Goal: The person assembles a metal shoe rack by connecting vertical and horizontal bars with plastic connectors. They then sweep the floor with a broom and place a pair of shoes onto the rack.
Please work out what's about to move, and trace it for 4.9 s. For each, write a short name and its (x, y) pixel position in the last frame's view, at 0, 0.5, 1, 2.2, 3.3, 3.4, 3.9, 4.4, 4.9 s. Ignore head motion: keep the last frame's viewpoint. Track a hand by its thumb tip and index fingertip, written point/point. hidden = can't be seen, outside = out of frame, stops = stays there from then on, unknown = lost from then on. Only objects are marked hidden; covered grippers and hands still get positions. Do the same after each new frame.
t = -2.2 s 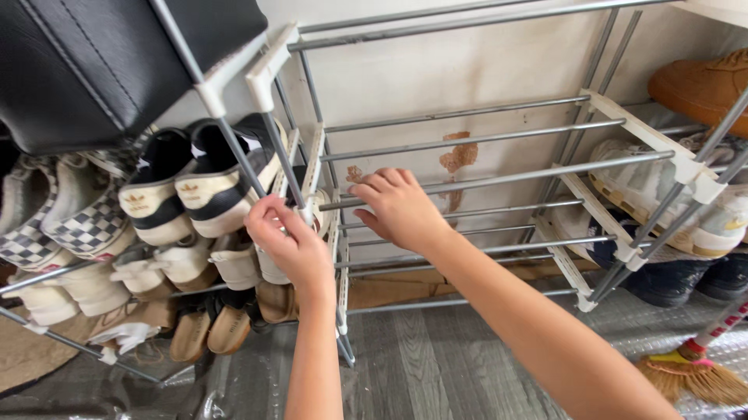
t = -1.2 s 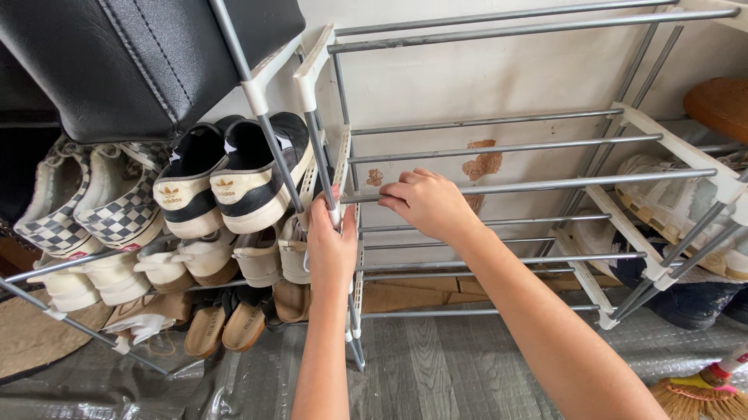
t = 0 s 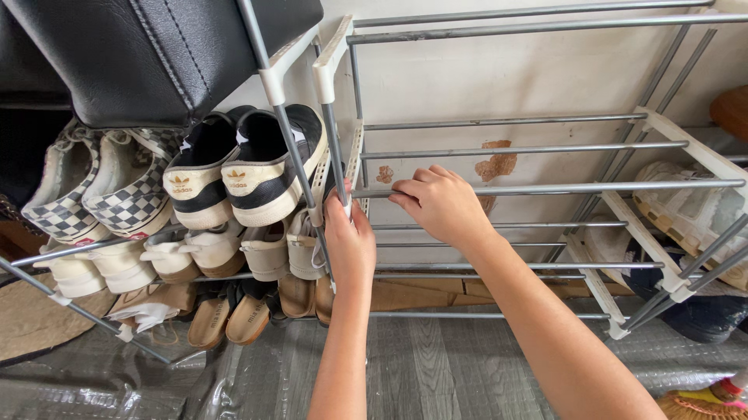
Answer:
grey metal shoe rack with white connectors: (508, 187) (507, 185) (508, 188) (500, 196) (474, 108) stops
grey metal rod: (547, 189) (546, 188) (546, 192) (532, 176) stops
straw broom with pink and white handle: (729, 387) (729, 387) (729, 387) (729, 387) (729, 387) (729, 387) outside outside (518, 273)
left hand: (354, 203)/(346, 187) (358, 210)/(346, 188) (346, 201)/(342, 181) (384, 329)/(356, 324) (594, 319)/(597, 318) (630, 321)/(633, 323) (665, 247)/(667, 259) (514, 247)/(516, 254) (459, 310)/(464, 310)
right hand: (393, 199)/(398, 191) (392, 198)/(396, 190) (392, 199)/(398, 194) (612, 330)/(628, 343) outside outside outside outside (684, 360)/(659, 333)

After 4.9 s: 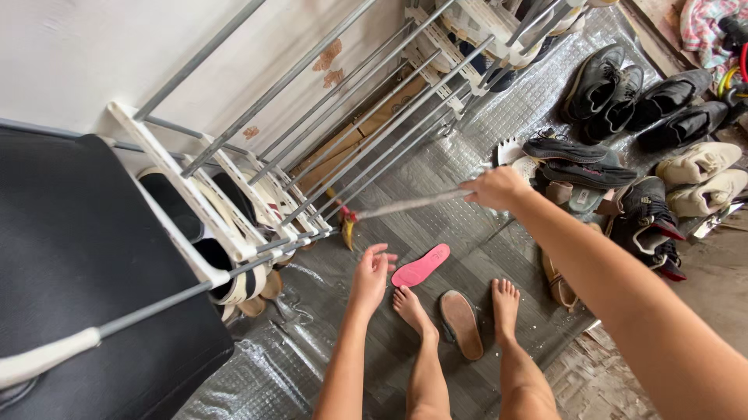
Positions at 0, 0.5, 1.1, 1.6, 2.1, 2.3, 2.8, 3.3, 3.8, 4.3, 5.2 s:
straw broom with pink and white handle: (397, 208) (481, 195) (473, 192) (432, 240) (535, 149) (545, 138) (470, 216) (378, 194) (387, 210) (432, 202) (526, 123)
left hand: (386, 257)/(387, 249) (402, 236)/(401, 228) (434, 245)/(432, 237) (444, 239)/(441, 231) (448, 233)/(442, 224) (450, 232)/(445, 222) (408, 229)/(402, 219) (399, 237)/(394, 227) (402, 234)/(394, 224) (412, 236)/(404, 227) (455, 234)/(444, 221)
right hand: (465, 204)/(459, 189) (553, 244)/(557, 232) (547, 235)/(549, 229) (523, 271)/(517, 262) (649, 168)/(650, 154) (639, 146)/(644, 140) (572, 239)/(571, 228) (442, 195)/(441, 185) (455, 217)/(450, 203) (515, 238)/(512, 224) (569, 160)/(576, 155)

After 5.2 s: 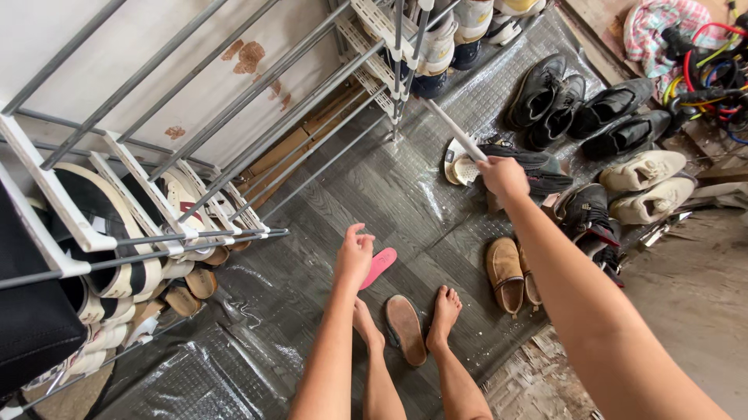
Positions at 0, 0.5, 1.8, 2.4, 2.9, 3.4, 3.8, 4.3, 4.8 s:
straw broom with pink and white handle: (451, 126) (509, 149) (377, 285) (438, 306) (475, 366) (508, 384) (510, 393) stops
pink insole: (379, 265) (379, 265) (379, 265) (442, 278) (452, 264) stops
left hand: (367, 238)/(360, 225) (380, 230)/(372, 219) (350, 254)/(350, 241) (402, 281)/(404, 268) (445, 313)/(447, 300) (461, 328)/(463, 315) (485, 322)/(486, 300) (470, 249)/(476, 244) (548, 242)/(549, 235)
right hand: (477, 162)/(486, 157) (563, 183)/(568, 175) (428, 345)/(426, 329) (461, 373)/(468, 362) outside outside outside/(551, 397) (556, 351)/(553, 345) (578, 297)/(586, 297)

